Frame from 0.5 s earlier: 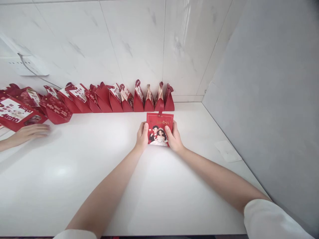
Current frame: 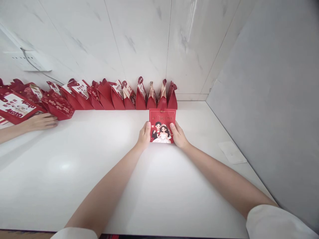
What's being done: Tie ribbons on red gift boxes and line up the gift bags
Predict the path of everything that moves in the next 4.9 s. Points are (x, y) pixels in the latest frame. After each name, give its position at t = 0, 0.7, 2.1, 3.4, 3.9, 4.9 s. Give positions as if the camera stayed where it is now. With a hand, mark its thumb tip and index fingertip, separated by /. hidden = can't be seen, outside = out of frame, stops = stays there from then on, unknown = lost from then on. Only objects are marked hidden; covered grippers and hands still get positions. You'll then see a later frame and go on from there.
red gift box with bride and groom picture: (162, 127) (162, 122) (160, 118) (153, 127) (155, 125) (159, 125)
left hand: (149, 122)/(155, 124) (152, 124)/(156, 125) (151, 129)/(149, 129) unknown
right hand: (171, 123)/(166, 120) (171, 122)/(171, 125) (168, 125)/(170, 126) (160, 137)/(156, 129) (163, 133)/(160, 122) (164, 128)/(168, 119)

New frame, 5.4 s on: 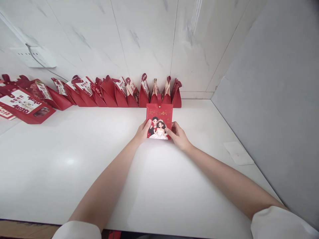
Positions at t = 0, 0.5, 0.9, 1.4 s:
left hand: (151, 119)/(156, 118) (152, 120)/(157, 121) (149, 116)/(161, 120) (148, 117)/(162, 123)
right hand: (167, 127)/(169, 127) (168, 126)/(168, 127) (173, 128)/(170, 116) (169, 126)/(167, 119)

